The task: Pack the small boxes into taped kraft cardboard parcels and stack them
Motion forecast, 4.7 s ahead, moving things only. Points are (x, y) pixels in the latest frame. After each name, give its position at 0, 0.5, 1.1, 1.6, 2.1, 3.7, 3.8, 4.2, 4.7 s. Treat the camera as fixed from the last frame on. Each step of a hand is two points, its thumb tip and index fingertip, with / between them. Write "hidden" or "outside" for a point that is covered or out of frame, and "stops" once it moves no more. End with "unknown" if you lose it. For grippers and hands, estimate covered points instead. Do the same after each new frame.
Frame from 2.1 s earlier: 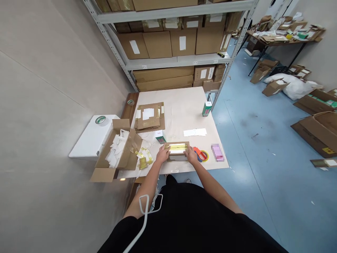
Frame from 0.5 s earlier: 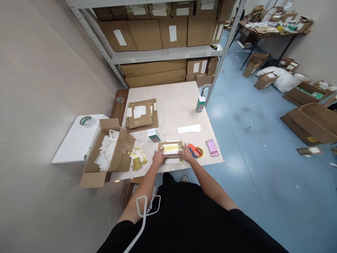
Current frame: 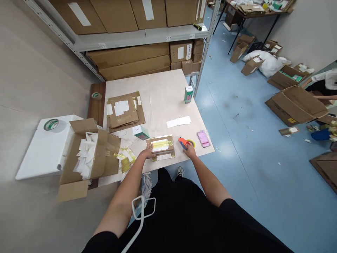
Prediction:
orange and blue tape dispenser: (186, 144) (188, 141) (166, 138) (165, 145) (164, 145) (151, 143) (151, 143) (152, 143) (161, 142)
left hand: (156, 156)/(152, 144) (157, 156)/(153, 145) (161, 153)/(156, 142) (158, 155)/(154, 143) (157, 144)/(158, 145) (152, 146)/(153, 146) (150, 148)/(149, 146) (155, 152)/(153, 140) (155, 151)/(152, 140)
right hand: (184, 149)/(185, 145) (186, 144)/(186, 142) (167, 142)/(168, 140) (166, 150)/(166, 147) (165, 150)/(166, 147) (155, 141)/(158, 140) (155, 141)/(158, 140) (155, 142)/(158, 141) (163, 141)/(169, 140)

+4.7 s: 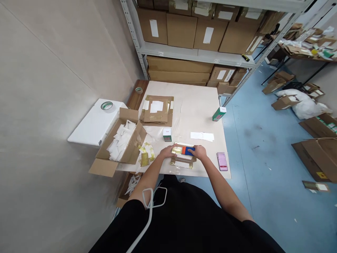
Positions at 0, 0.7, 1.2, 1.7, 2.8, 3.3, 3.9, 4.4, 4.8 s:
small kraft cardboard box: (183, 155) (184, 154) (184, 154) (184, 153) (185, 154) (189, 151) (186, 155) stops
orange and blue tape dispenser: (189, 150) (210, 156) (206, 156) (209, 159) stops
left hand: (177, 156)/(176, 144) (177, 156)/(176, 144) (176, 156)/(176, 143) (176, 155)/(176, 143) (179, 148)/(174, 145) (175, 145)/(174, 143) unknown
right hand: (188, 150)/(192, 151) (210, 155)/(214, 156) (205, 155)/(210, 156) (208, 162)/(210, 158) (195, 152)/(194, 154) (205, 152)/(202, 151) (198, 155)/(199, 153) (197, 157)/(200, 154) (193, 159)/(192, 155)

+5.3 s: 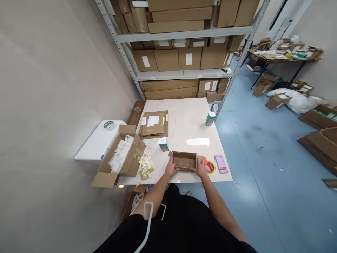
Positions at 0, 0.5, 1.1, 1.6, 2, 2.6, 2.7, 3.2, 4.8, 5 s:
small kraft cardboard box: (184, 162) (178, 168) (149, 177) (141, 185) (141, 185) (153, 174) (157, 169) (180, 156) (175, 157) (175, 157)
green and white product box: (164, 145) (164, 145) (164, 145) (164, 145) (164, 145) (164, 145) (164, 145) (164, 145) (158, 146) (156, 146)
white padding piece: hidden hidden hidden hidden (125, 161) (127, 154) (140, 151) (180, 152) (173, 156) (173, 156)
left hand: (180, 170)/(177, 166) (176, 177)/(173, 178) (151, 189)/(150, 189) (145, 195)/(145, 197) (144, 196)/(144, 197) (153, 185)/(152, 186) (158, 180)/(156, 180) (178, 166)/(176, 166) (157, 144)/(154, 141) (156, 146)/(152, 142)
right hand: (190, 169)/(197, 159) (186, 171)/(189, 158) (141, 164)/(137, 156) (128, 163)/(127, 164) (128, 161)/(124, 158) (130, 154)/(125, 151) (144, 150)/(139, 147) (186, 157)/(183, 153) (158, 147)/(160, 143) (157, 148)/(157, 144)

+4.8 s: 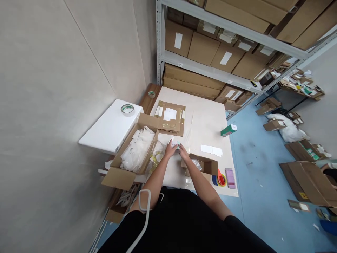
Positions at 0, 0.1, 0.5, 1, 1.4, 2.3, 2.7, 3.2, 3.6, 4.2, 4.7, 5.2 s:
small kraft cardboard box: (201, 167) (201, 167) (201, 167) (201, 167) (203, 167) (203, 165) (205, 170) (196, 176) (177, 186) (153, 191) (154, 184) (156, 181)
green and white product box: (176, 146) (174, 146) (173, 146) (193, 152) (203, 164) (205, 167) (205, 172) (196, 180) (177, 190) (155, 196) (157, 189) (158, 186)
left hand: (177, 145)/(172, 139) (176, 147)/(170, 140) (169, 146)/(163, 140) (181, 150)/(180, 143) (194, 163)/(191, 152) (195, 173)/(193, 171) (199, 178)/(199, 178) (192, 188)/(191, 189) (172, 199)/(170, 201) (152, 208)/(153, 209) (155, 203)/(155, 205) (156, 199)/(155, 200)
right hand: (178, 148)/(179, 143) (178, 149)/(177, 144) (177, 150)/(179, 146) (201, 157)/(207, 151) (213, 167)/(217, 162) (217, 174)/(216, 165) (212, 172)/(209, 164) (200, 167)/(196, 162) (181, 172)/(179, 173) (153, 165)/(147, 157) (148, 143)/(147, 143) (148, 143)/(145, 144)

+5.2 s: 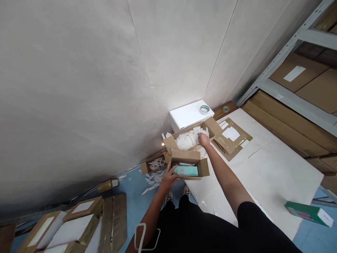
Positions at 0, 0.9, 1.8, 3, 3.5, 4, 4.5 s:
small kraft cardboard box: (186, 167) (192, 172) (237, 199) (230, 196) (230, 194) (233, 193) (233, 196)
green and white product box: (186, 171) (189, 177) (237, 205) (235, 199) (235, 199) hidden hidden
white padding piece: (203, 133) (195, 175) (240, 204) (236, 197) (236, 197) (236, 197) hidden
left hand: (178, 177)/(177, 178) (184, 183)/(184, 184) (219, 195)/(220, 195) (211, 193)/(225, 185) (213, 188)/(222, 184) (224, 183)/(232, 174) (226, 191)/(231, 185)
right hand: (200, 138)/(197, 137) (197, 184)/(196, 176) (254, 226)/(257, 216) (232, 212)/(243, 215) (222, 222)/(234, 208) (235, 211)/(242, 213) (237, 210)/(249, 217)

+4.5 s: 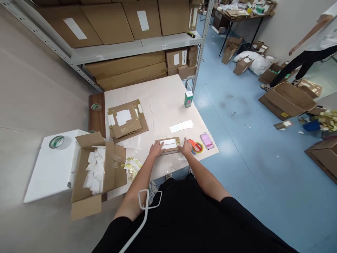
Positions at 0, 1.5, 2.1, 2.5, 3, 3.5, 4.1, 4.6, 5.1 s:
orange and blue tape dispenser: (195, 146) (185, 140) (174, 147) (174, 151) (174, 150) (174, 148) stops
left hand: (165, 149)/(164, 142) (173, 165)/(168, 146) (163, 149)/(163, 142) (170, 147)/(171, 149) (170, 149)/(170, 149) (158, 147)/(160, 147) (150, 153)/(153, 154) (160, 152)/(161, 154) (162, 154)/(159, 153)
right hand: (179, 146)/(185, 138) (186, 145)/(186, 141) (175, 154)/(175, 149) (176, 158)/(173, 151) (176, 157)/(174, 152) (174, 152)/(177, 150) stops

